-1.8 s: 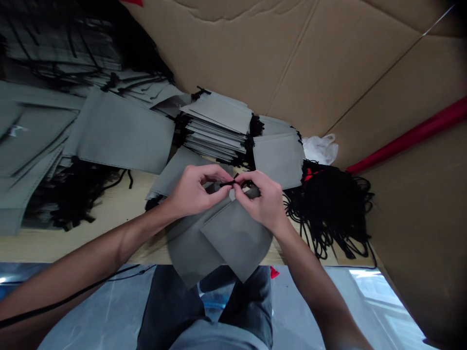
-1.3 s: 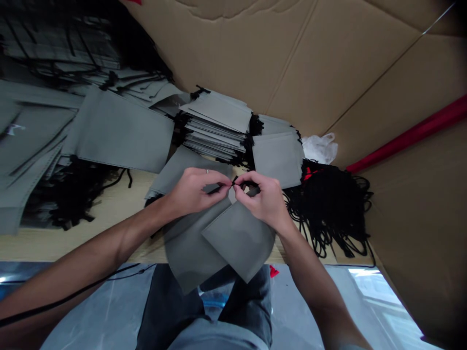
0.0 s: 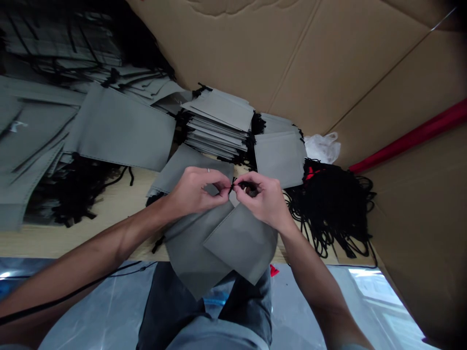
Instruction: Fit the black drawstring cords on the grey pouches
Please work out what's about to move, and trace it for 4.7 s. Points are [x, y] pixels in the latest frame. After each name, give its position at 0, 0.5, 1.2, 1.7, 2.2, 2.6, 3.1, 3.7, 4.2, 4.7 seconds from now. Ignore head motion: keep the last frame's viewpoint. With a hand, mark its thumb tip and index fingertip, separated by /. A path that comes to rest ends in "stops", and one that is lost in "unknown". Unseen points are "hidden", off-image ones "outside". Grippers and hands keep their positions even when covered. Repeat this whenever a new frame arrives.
grey drawstring pouch: [242, 239] [234, 245] [237, 240] [231, 251] [240, 238] [233, 248] [253, 240] [256, 249] [258, 256] [254, 246]
grey drawstring pouch: [193, 253] [189, 253] [194, 251] [188, 254] [197, 250] [190, 253] [197, 238] [192, 239] [182, 256] [193, 239]
left hand: [227, 188]/[231, 190] [227, 186]/[232, 187] [226, 187]/[230, 192] [228, 188]/[231, 192] [228, 187]/[232, 191] [229, 189]/[232, 195] [243, 195]/[233, 201] [242, 201]/[230, 209] [240, 209]/[220, 218] [237, 193]/[229, 196]
right hand: [237, 189]/[234, 185] [235, 186]/[234, 183] [237, 189]/[233, 186] [234, 188]/[235, 183] [238, 189]/[237, 185] [234, 188]/[237, 183] [246, 191]/[246, 172] [237, 206]/[239, 196] [238, 211]/[239, 200] [241, 193]/[240, 184]

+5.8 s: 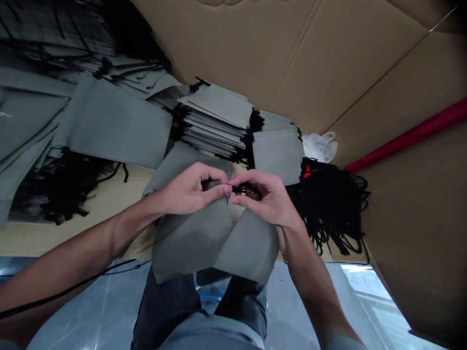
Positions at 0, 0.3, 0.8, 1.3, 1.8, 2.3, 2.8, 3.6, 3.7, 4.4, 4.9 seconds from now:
grey drawstring pouch: [249, 245] [249, 240] [240, 230] [240, 230] [246, 227] [247, 226] [251, 236] [259, 246] [261, 248] [235, 227] [238, 230]
grey drawstring pouch: [190, 239] [186, 239] [185, 236] [188, 235] [190, 233] [191, 234] [191, 238] [194, 253] [195, 255] [181, 241] [181, 241]
left hand: [236, 194]/[227, 199] [237, 198]/[227, 200] [235, 183]/[236, 180] [234, 178]/[235, 175] [235, 181]/[235, 179] [236, 181]/[234, 179] [238, 192]/[231, 175] [240, 205]/[216, 214] [240, 204]/[216, 213] [235, 182]/[234, 175] [234, 179]/[231, 175]
right hand: [231, 201]/[231, 184] [230, 197]/[232, 190] [247, 181]/[245, 174] [242, 186]/[246, 180] [240, 186]/[246, 182] [240, 185]/[245, 182] [231, 191]/[227, 184] [237, 198]/[237, 192] [237, 197]/[237, 191] [244, 178]/[241, 165] [238, 189]/[246, 179]

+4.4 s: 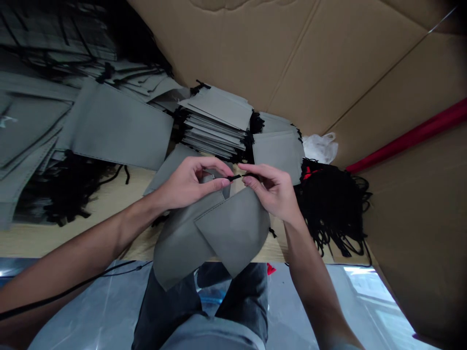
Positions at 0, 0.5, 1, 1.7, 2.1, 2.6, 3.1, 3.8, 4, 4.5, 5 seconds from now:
grey drawstring pouch: [234, 228] [238, 231] [244, 231] [245, 231] [246, 231] [240, 229] [240, 229] [240, 229] [239, 229] [246, 233] [244, 231]
right hand: [243, 179]/[240, 167] [237, 190]/[246, 180] [238, 190]/[245, 187] [238, 190]/[244, 189] [239, 190]/[244, 190] [245, 184]/[243, 179] [243, 184]/[241, 180] [241, 187]/[239, 182] [241, 187]/[239, 182] [239, 195]/[247, 191] [239, 191]/[245, 189]

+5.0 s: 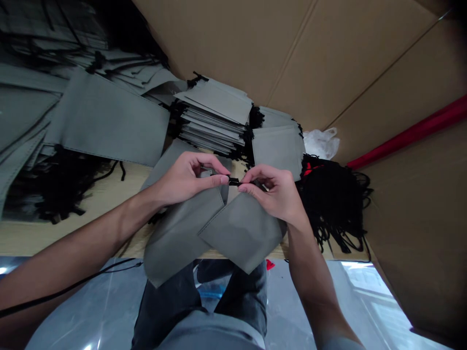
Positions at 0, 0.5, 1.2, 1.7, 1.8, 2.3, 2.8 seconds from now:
grey drawstring pouch: [242, 228] [241, 228] [243, 243] [297, 251] [307, 254] [299, 267] [256, 230]
grey drawstring pouch: [178, 235] [179, 235] [199, 218] [213, 214] [215, 216] [215, 216] [215, 162]
left hand: [232, 181]/[229, 176] [232, 183]/[230, 178] [233, 174]/[223, 177] [216, 206]/[223, 202] [217, 208]/[225, 200] [224, 203]/[225, 194] [193, 137]/[180, 127]
right hand: [237, 187]/[244, 185] [234, 193]/[242, 181] [232, 190]/[239, 183] [267, 175]/[247, 185] [242, 201]/[239, 202] [232, 215]/[237, 211] [251, 164]/[252, 159]

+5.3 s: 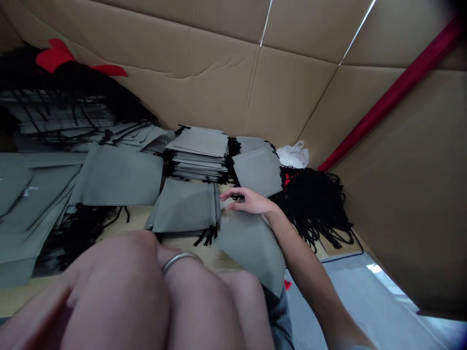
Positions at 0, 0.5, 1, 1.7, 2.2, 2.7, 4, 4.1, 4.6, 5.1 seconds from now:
grey drawstring pouch: [252, 243] [253, 241] [264, 240] [260, 218] [260, 219] [287, 242] [241, 249] [242, 246] [237, 243] [229, 240]
grey pouch with INTEX logo: [185, 206] [185, 206] [185, 206] [185, 206] [185, 206] [269, 256] [201, 269] [191, 262] [197, 260] [191, 261]
right hand: [229, 208]/[222, 201] [230, 207]/[221, 200] [240, 198]/[238, 195] [260, 193]/[266, 181] [257, 182]/[254, 182] [242, 204]/[243, 202] [221, 215]/[222, 210] [223, 210]/[225, 205] [224, 203]/[224, 199] [227, 198]/[229, 193]

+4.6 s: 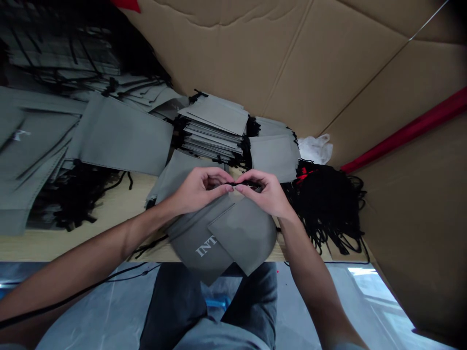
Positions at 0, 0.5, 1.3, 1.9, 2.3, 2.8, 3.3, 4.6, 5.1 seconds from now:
grey drawstring pouch: [243, 232] [235, 227] [237, 232] [240, 241] [241, 240] [242, 250] [239, 242] [240, 245] [236, 245]
grey pouch with INTEX logo: [197, 240] [191, 239] [198, 243] [196, 250] [196, 254] stops
left hand: [237, 190]/[234, 184] [233, 181]/[229, 176] [231, 183]/[232, 181] [227, 192]/[230, 191] [224, 196]/[227, 196] [225, 199]/[228, 197] [223, 194]/[228, 195] stops
right hand: [236, 188]/[236, 183] [240, 182]/[242, 177] [237, 186]/[234, 182] [234, 193]/[234, 187] [234, 196]/[230, 191] [232, 197]/[230, 191] [233, 196]/[230, 192] [233, 195]/[232, 191] [230, 194]/[232, 188]

